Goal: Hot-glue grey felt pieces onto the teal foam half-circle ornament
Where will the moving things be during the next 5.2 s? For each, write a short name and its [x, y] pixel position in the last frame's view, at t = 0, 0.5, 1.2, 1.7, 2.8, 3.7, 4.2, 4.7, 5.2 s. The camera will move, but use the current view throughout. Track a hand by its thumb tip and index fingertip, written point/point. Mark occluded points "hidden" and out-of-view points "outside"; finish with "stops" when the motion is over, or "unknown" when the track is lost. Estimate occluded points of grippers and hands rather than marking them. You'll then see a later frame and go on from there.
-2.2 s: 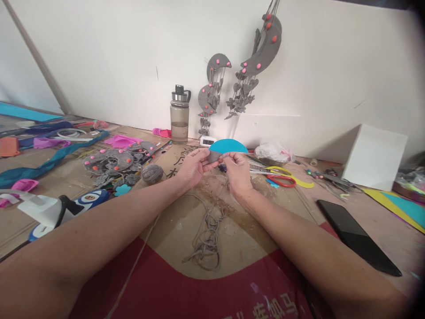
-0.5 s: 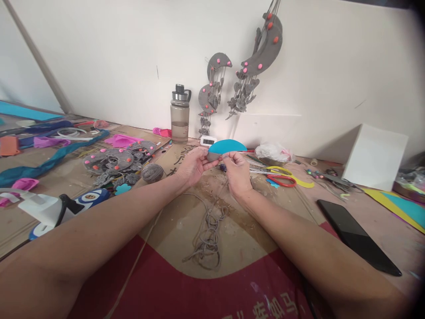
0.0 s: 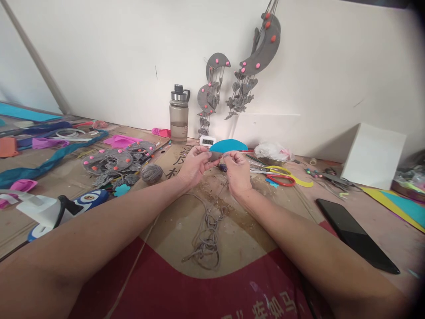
teal foam crescent ornament: [226, 146] [216, 151] [209, 145] [213, 143] [188, 134] [211, 145] [211, 145] [197, 142] [199, 144]
blue hot glue gun: [223, 167] [223, 167] [223, 167] [223, 167] [223, 167] [223, 167] [223, 167] [223, 167] [235, 170]
loose grey yarn strand: [207, 237] [206, 236] [207, 237] [206, 237] [197, 231] [201, 227] stops
left hand: [213, 154]/[206, 151] [222, 163]/[217, 158] [215, 156]/[212, 159] [220, 153]/[217, 158] [195, 142]/[194, 144] [215, 153]/[218, 155] [216, 153]/[217, 155] [205, 149]/[202, 152] [206, 152]/[205, 153]
right hand: [225, 156]/[224, 158] [219, 157]/[217, 159] [219, 158]/[218, 158] [223, 155]/[220, 157] [183, 220]/[194, 221] [224, 157]/[223, 152] [225, 157]/[224, 153] [237, 152]/[238, 151] [239, 179]/[242, 182]

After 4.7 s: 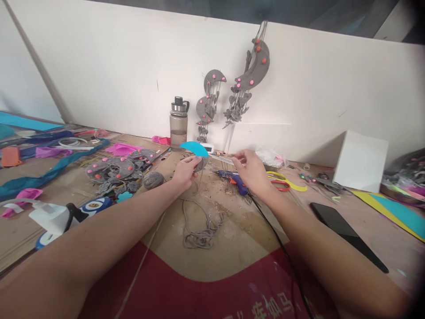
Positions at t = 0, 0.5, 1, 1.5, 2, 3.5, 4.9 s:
blue hot glue gun: [234, 179] [233, 176] [233, 163] [228, 165] [226, 167] [227, 169] [230, 168]
right hand: [235, 159]/[235, 158] [237, 185]/[240, 188] [231, 176]/[236, 169] [226, 179]/[228, 165] [224, 178]/[222, 168] [225, 179]/[225, 169] [227, 178]/[227, 168]

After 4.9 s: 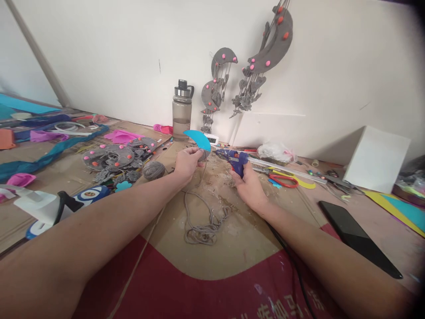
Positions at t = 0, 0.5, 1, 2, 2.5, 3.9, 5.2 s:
teal foam crescent ornament: [200, 141] [201, 141] [201, 141] [217, 140] [219, 146] [220, 149] [224, 148]
left hand: [206, 150]/[206, 152] [207, 150]/[207, 153] [207, 149]/[206, 152] [221, 153]/[221, 155] [224, 157]/[221, 159] [221, 159]/[223, 160] [226, 158]/[227, 161]
right hand: [233, 171]/[233, 160] [232, 172]/[233, 162] [236, 167]/[236, 163] [229, 158]/[233, 163] [234, 160]/[233, 164] [232, 160]/[233, 167] [233, 163]/[235, 168]

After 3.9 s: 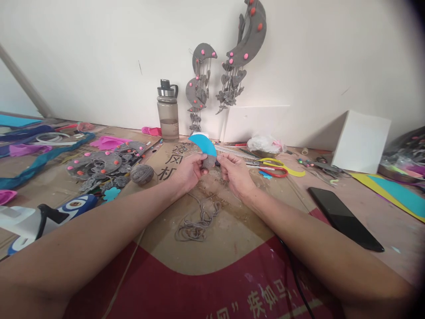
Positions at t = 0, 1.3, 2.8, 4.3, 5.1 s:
teal foam crescent ornament: [205, 146] [209, 145] [211, 145] [225, 153] [226, 154]

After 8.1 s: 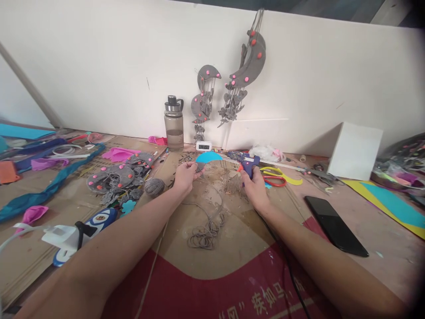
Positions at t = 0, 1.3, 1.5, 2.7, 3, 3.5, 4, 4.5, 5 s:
teal foam crescent ornament: [208, 158] [216, 161] [216, 160] [212, 158] [217, 160] [214, 158] [209, 153] [220, 155] [222, 151]
blue hot glue gun: [246, 162] [232, 173] [233, 173] [235, 172] [233, 173] [234, 172] [235, 171] [221, 177] [221, 177]
left hand: [198, 164]/[197, 164] [207, 167]/[206, 167] [206, 166]/[205, 166] [203, 164]/[201, 165] [207, 167]/[206, 167] [203, 164]/[202, 164] [200, 161]/[196, 163] [209, 161]/[207, 162] [211, 160]/[206, 161]
right hand: [242, 171]/[242, 169] [228, 182]/[229, 176] [229, 182]/[229, 175] [230, 181]/[230, 175] [228, 183]/[228, 175] [231, 182]/[231, 175] [233, 180]/[234, 181] [219, 175]/[223, 172] [219, 164]/[214, 160]

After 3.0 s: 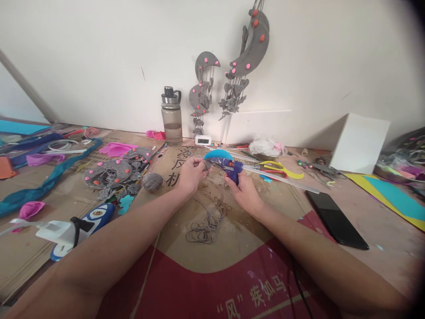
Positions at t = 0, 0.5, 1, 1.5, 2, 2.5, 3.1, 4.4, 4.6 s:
teal foam crescent ornament: [216, 154] [213, 152] [207, 147] [219, 148] [221, 144] [221, 145] [222, 148] stops
blue hot glue gun: [232, 167] [233, 166] [235, 165] [219, 171] stops
left hand: [206, 161]/[204, 161] [202, 158]/[201, 158] [198, 155]/[194, 157] [207, 155]/[205, 156] stops
right hand: [227, 177]/[227, 169] [230, 176]/[230, 169] [233, 174]/[233, 175] [218, 169]/[222, 166] [217, 158]/[212, 154] [216, 161]/[208, 157] [223, 155]/[223, 159] [220, 154]/[222, 160] unknown

